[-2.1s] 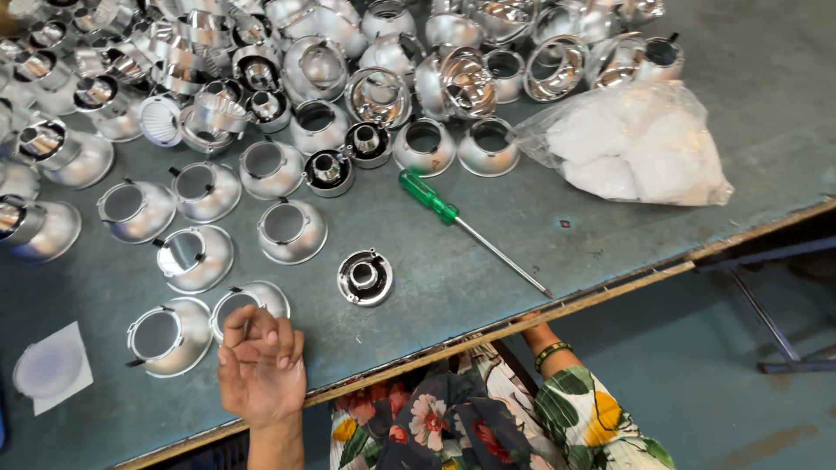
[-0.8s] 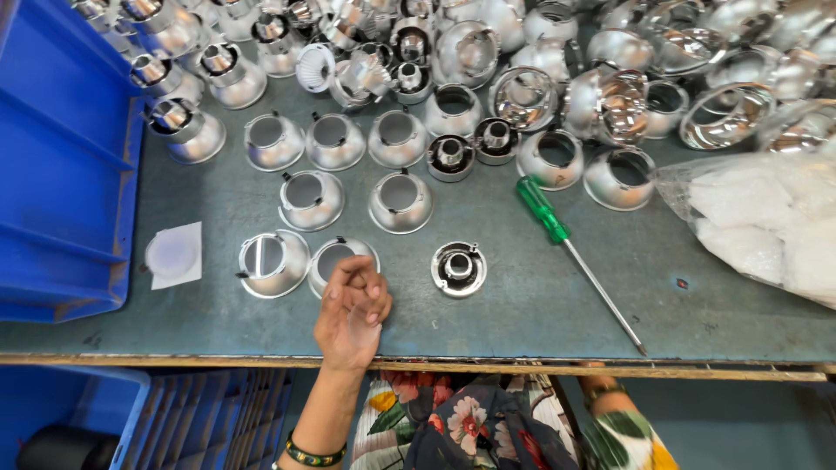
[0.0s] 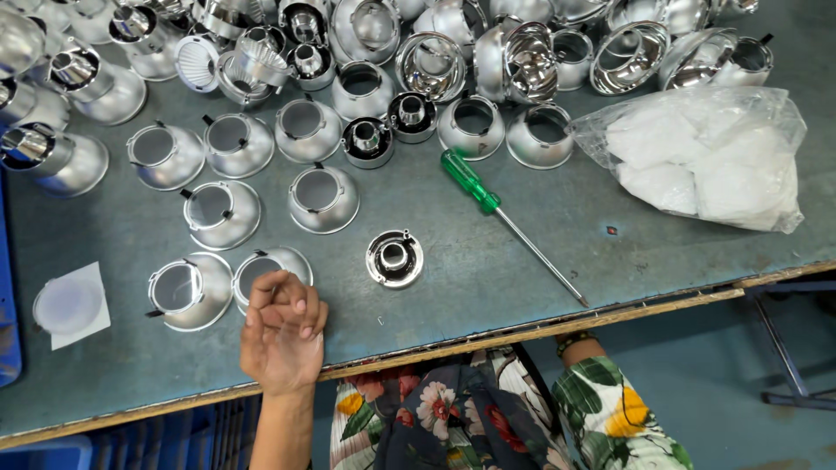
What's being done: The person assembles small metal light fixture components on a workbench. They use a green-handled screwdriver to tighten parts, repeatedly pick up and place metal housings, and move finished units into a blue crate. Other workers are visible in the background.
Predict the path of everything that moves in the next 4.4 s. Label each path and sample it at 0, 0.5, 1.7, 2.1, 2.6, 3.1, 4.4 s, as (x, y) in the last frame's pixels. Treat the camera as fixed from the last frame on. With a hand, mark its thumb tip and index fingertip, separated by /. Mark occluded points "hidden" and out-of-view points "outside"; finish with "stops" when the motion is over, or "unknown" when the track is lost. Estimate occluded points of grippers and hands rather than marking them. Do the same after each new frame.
chrome and black round insert: (395, 257) (395, 257) (509, 239) (497, 248) (472, 257) stops
silver cone housing: (323, 198) (323, 198) (386, 230) (417, 296) (399, 284) stops
frosted plastic disc: hidden hidden hidden hidden hidden (416, 347) (436, 338)
left hand: (247, 316)/(283, 276) (197, 300)/(246, 260) (360, 254)/(369, 244) (380, 300)/(390, 296) (346, 294)/(370, 254) (355, 296)/(417, 267) (442, 366)/(416, 317)
right hand: (508, 293)/(519, 272) (506, 295)/(516, 269) (503, 261)/(523, 212) (498, 268)/(512, 220) (463, 300)/(484, 255) (412, 391)/(415, 307) (466, 333)/(431, 302)

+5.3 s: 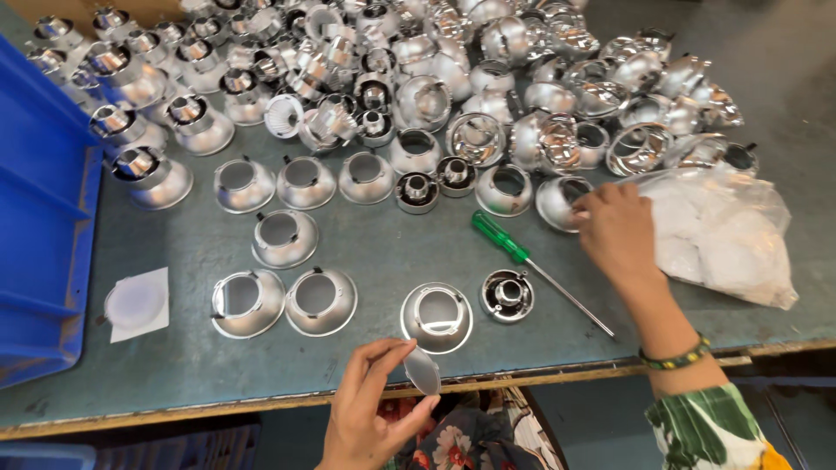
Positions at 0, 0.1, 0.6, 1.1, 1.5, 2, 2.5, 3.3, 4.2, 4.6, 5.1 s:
silver cone housing: (563, 202) (557, 198) (404, 243) (415, 243) (416, 243) (407, 248) (407, 248) (407, 248) (409, 254) (400, 250) (400, 250)
frosted plastic disc: (422, 371) (414, 366) (388, 342) (409, 234) (406, 235) (410, 238) (401, 241) stops
left hand: (432, 400)/(411, 342) (425, 395)/(402, 339) (406, 370)/(377, 314) (416, 257)/(408, 216) (405, 257)/(411, 216) (384, 246)/(427, 214) (397, 225)/(404, 224) (396, 231)/(411, 229) (388, 249)/(407, 238) (397, 306)/(410, 284) (420, 362)/(405, 295)
right hand: (573, 221)/(576, 207) (560, 224)/(564, 212) (435, 250)/(423, 244) (512, 295)/(508, 269) (518, 306)/(516, 284) (520, 306)/(518, 284) (520, 305)/(518, 285) (519, 303)/(518, 284) (522, 306)/(531, 274) (461, 328)/(490, 261) (488, 324)/(519, 267)

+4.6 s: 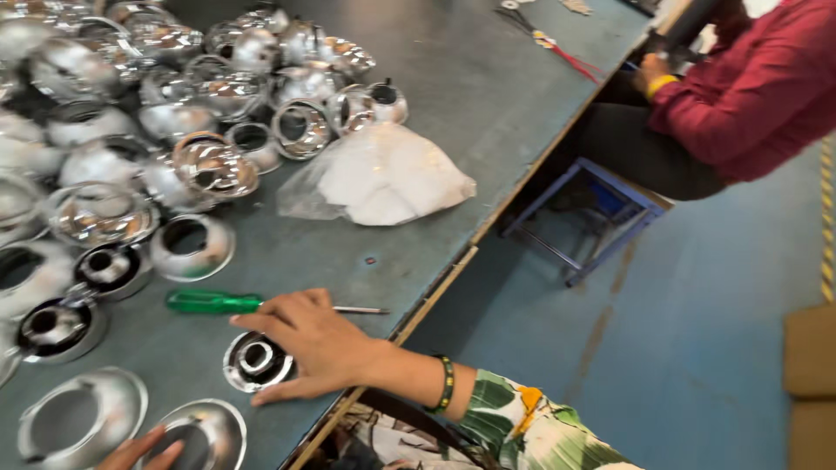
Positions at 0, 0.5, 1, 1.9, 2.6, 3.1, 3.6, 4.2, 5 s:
green-handled screwdriver: (248, 304) (248, 304) (248, 304) (248, 304) (248, 304) (248, 304) (284, 290) (317, 378) (298, 374)
chrome and black round insert: (257, 360) (275, 346) (228, 415) (204, 436) (245, 431) (264, 424) (228, 425) (219, 428) (218, 428)
silver cone housing: (199, 439) (205, 445) outside outside (254, 416) (257, 415) (221, 455) (211, 459) (213, 458)
left hand: (187, 436)/(184, 401) outside/(170, 432) (271, 457)/(185, 406) (288, 446)/(165, 383) (304, 424)/(236, 382) (305, 421)/(245, 387) (304, 421)/(205, 369) (295, 402)/(174, 392) (290, 402)/(165, 395)
right hand: (261, 408)/(241, 323) (282, 384)/(266, 313) (289, 414)/(222, 345) (301, 429)/(237, 333) (324, 428)/(265, 344) (320, 422)/(253, 347) (353, 289)/(344, 271) (417, 361)/(382, 345) (401, 367)/(356, 350)

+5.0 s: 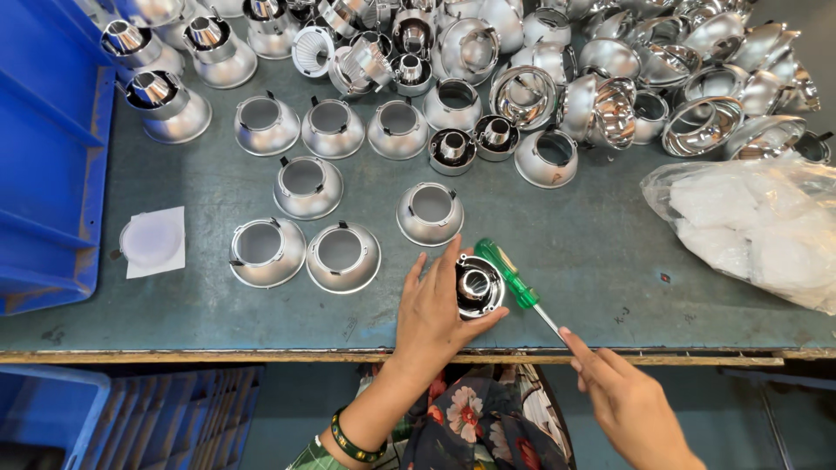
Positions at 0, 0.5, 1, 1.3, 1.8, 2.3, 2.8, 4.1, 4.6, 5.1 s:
green-handled screwdriver: (533, 303) (552, 313) (540, 325) (539, 313) (592, 350) (559, 344) (549, 339) (564, 363) (560, 358) (579, 333)
chrome and black round insert: (475, 286) (475, 286) (476, 288) (466, 282) (486, 290) (485, 289) (458, 272) (476, 277) stops
silver cone housing: (478, 302) (472, 312) (475, 310) (470, 299) (491, 306) (488, 305) (465, 291) (479, 293) stops
left hand: (504, 314)/(455, 236) (474, 324)/(473, 250) (482, 326)/(470, 253) (493, 318)/(460, 237) (505, 332)/(485, 252) (500, 330)/(483, 251) (475, 311)/(460, 231) (493, 310)/(476, 246) (498, 318)/(480, 246) (498, 315)/(474, 239)
right hand: (585, 376)/(566, 328) (593, 354)/(584, 330) (584, 381)/(573, 351) (575, 372)/(566, 342) (617, 400)/(610, 377) (590, 397)/(587, 375) (579, 390)/(571, 370) (587, 411)/(581, 389) (577, 392)/(578, 366) (592, 385)/(592, 352)

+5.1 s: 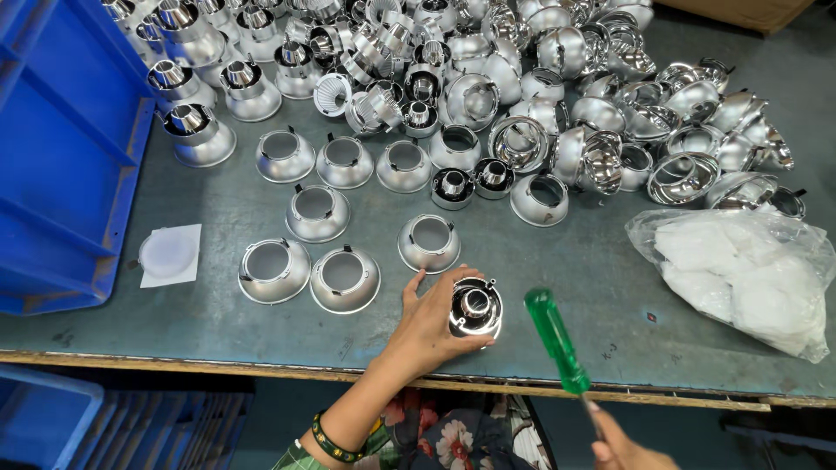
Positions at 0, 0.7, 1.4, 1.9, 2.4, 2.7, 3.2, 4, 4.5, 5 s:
green-handled screwdriver: (572, 373) (534, 348) (562, 274) (579, 245) (574, 237) (567, 241) (558, 248) (551, 252) (568, 254) (580, 258)
chrome and black round insert: (475, 305) (465, 313) (460, 307) (421, 300) (339, 277) (220, 192) (195, 151) (166, 152) stops
silver cone housing: (477, 324) (471, 330) (466, 322) (456, 329) (390, 294) (264, 201) (221, 175) (191, 173) stops
silver cone housing: (317, 213) (317, 213) (317, 213) (317, 213) (317, 213) (317, 213) (317, 213) (319, 212) (460, 310) (498, 321)
left hand: (490, 347)/(470, 271) (478, 356)/(461, 281) (472, 349)/(459, 284) (426, 325)/(441, 262) (364, 297)/(361, 237) (263, 191)/(229, 168) (244, 147)/(166, 117) (328, 221)/(301, 178) (445, 317)/(444, 261) (481, 274)/(471, 226)
right hand: (586, 429)/(587, 395) (581, 419)/(581, 393) (570, 352)/(549, 330) (579, 294)/(559, 279) (576, 289)/(559, 276) (569, 290)/(554, 275) (559, 296)/(544, 278) (549, 302)/(535, 283) (558, 305)/(541, 285) (568, 306)/(551, 287)

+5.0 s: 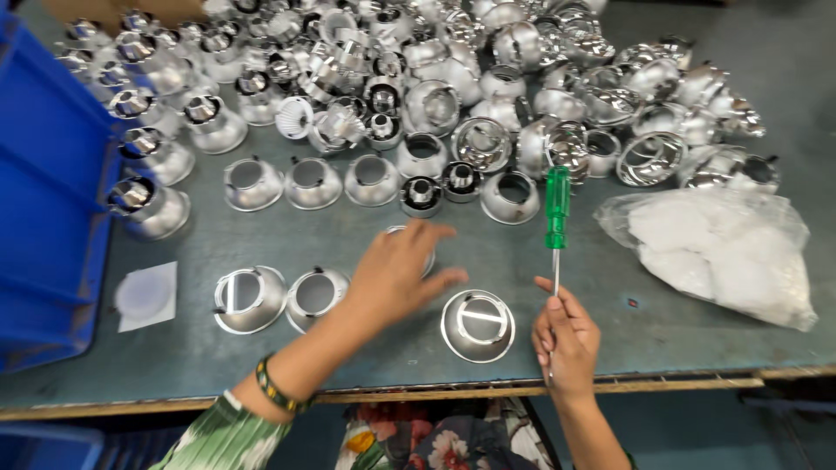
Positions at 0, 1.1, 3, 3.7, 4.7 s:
green-handled screwdriver: (556, 251) (506, 247) (551, 281) stops
silver cone housing: (477, 325) (477, 325) (477, 325) (478, 327) (491, 356)
chrome and black round insert: (419, 195) (397, 234) (411, 310) (433, 313) (469, 334)
left hand: (459, 278)/(446, 232) (392, 236)/(415, 210) (425, 342)/(406, 276) (443, 339)/(435, 283) (504, 375)/(455, 296)
right hand: (552, 299)/(535, 282) (504, 309)/(498, 285) outside (466, 370)/(511, 285) (479, 383)/(494, 302)

